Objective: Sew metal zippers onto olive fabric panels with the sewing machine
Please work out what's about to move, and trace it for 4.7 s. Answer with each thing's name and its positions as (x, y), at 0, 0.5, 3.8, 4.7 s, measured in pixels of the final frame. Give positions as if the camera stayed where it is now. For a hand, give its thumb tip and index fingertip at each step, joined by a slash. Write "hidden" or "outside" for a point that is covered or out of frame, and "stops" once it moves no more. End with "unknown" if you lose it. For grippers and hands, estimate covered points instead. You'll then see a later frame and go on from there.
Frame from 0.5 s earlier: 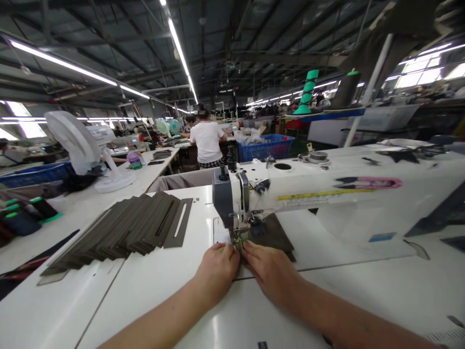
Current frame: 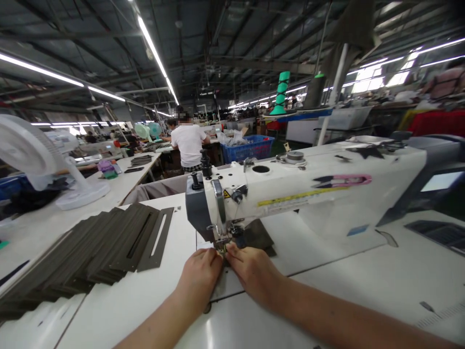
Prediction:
olive fabric panel with zipper: (251, 239) (247, 242) (273, 282) (269, 278)
left hand: (220, 259)/(220, 267) (217, 273)/(223, 272) (223, 289)/(236, 284) (217, 266)/(224, 263)
right hand: (232, 261)/(224, 257) (239, 262)/(225, 259) (260, 231)/(263, 237) (234, 261)/(226, 259)

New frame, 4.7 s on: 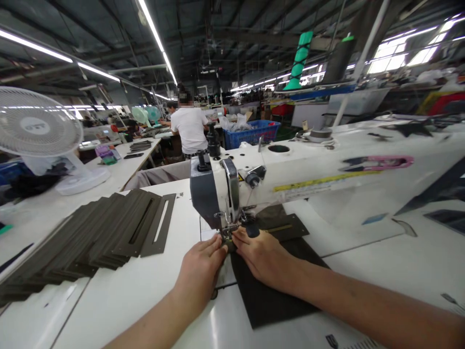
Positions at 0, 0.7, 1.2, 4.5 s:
left hand: (220, 255)/(227, 252) (217, 247)/(224, 246) (217, 249)/(224, 248) outside/(210, 339)
right hand: (238, 249)/(229, 247) (237, 243)/(230, 245) (237, 242)/(230, 246) (446, 298)/outside

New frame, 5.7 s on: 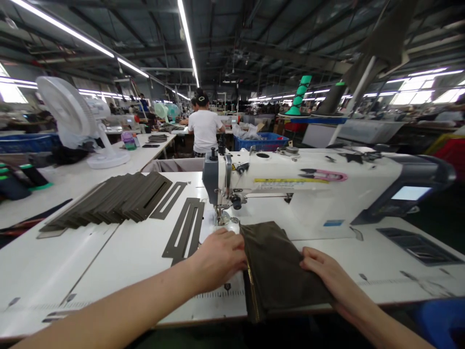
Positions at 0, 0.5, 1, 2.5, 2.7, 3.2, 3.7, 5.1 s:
olive fabric panel with zipper: (280, 267) (275, 260) (262, 247) (307, 235) (297, 243) (267, 261) (263, 256) (254, 261)
slotted olive facing strip: (187, 230) (187, 230) (187, 230) (187, 230) (187, 230) (187, 230) (187, 230) (197, 273)
left hand: (248, 265)/(246, 264) (242, 276)/(246, 267) (236, 270)/(242, 259) (259, 216)/(263, 219) (245, 231)/(248, 230) (244, 296)/(239, 233) (245, 294)/(236, 231) (184, 306)/(204, 284)
right hand: (298, 262)/(313, 269) (278, 229)/(277, 231) (270, 251)/(272, 255) (400, 196)/(310, 206) (319, 229)/(303, 214) (264, 215)/(266, 226) (247, 236)/(241, 219) (232, 249)/(225, 229)

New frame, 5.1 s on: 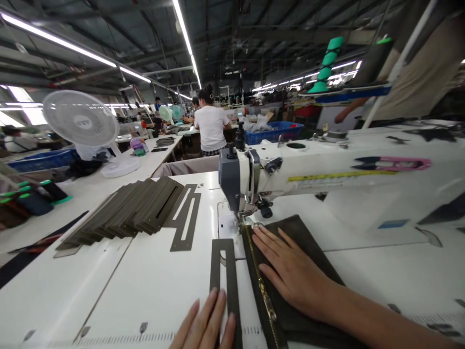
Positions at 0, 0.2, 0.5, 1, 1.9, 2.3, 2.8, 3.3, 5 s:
olive fabric panel with zipper: (294, 281) (294, 279) (286, 271) (291, 280) (294, 268) (294, 257) (284, 239) (286, 243) (283, 239)
slotted olive facing strip: (224, 296) (226, 294) (226, 277) (256, 282) (256, 266) (255, 260) (252, 248) (253, 253) (253, 241)
left hand: (214, 346)/(235, 317) (206, 323)/(228, 293) (205, 268)/(224, 258) (244, 264)/(251, 252) (241, 266)/(254, 254) (248, 247)/(251, 242) (245, 236)/(250, 235) (248, 237)/(250, 235) (246, 242)/(250, 241)
right hand: (263, 265)/(251, 238) (265, 258)/(250, 238) (263, 266)/(247, 241) (271, 271)/(247, 245) (257, 270)/(248, 238) (262, 260)/(244, 236) (263, 252)/(246, 231) (262, 251)/(247, 231) unknown

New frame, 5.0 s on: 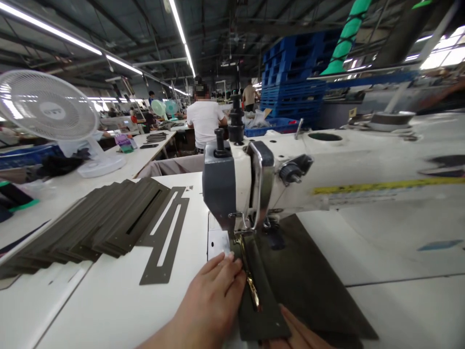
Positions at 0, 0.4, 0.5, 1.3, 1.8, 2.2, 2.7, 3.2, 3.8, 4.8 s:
olive fabric panel with zipper: (298, 279) (289, 262) (287, 259) (282, 256) (281, 254) (285, 252) (285, 257) (285, 254) (283, 238) (279, 237)
slotted olive facing strip: (253, 276) (248, 255) (247, 249) (246, 248) (244, 248) (242, 242) (248, 257) (248, 258) (244, 243) (239, 245)
left hand: (243, 285)/(249, 276) (242, 261)/(247, 257) (239, 256)/(243, 256) (241, 294)/(243, 284) (248, 296)/(253, 301) (249, 300)/(256, 299) (237, 310)/(251, 290) (242, 295)/(247, 289) (239, 259)/(240, 260) (232, 254)/(235, 256)

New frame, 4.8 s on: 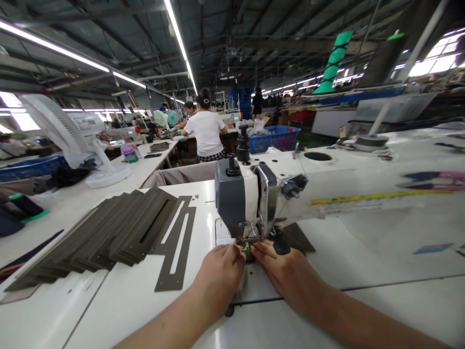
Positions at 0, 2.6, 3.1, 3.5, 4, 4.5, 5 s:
olive fabric panel with zipper: (285, 242) (316, 306) (306, 297) (305, 294) (303, 297) (298, 289) (296, 284)
slotted olive facing strip: (248, 251) (295, 260) (291, 252) (293, 249) (295, 245) (293, 238) (292, 238)
left hand: (241, 259)/(244, 262) (247, 278)/(254, 271) (240, 268)/(245, 267) (238, 264)/(247, 262) (240, 261)/(245, 263) (240, 255)/(244, 260) (241, 253)/(243, 259)
right hand: (262, 252)/(251, 256) (293, 243)/(296, 249) (267, 281)/(264, 284) (257, 279)/(250, 272) (264, 270)/(250, 254) (261, 263)/(248, 250) (257, 250)/(252, 257)

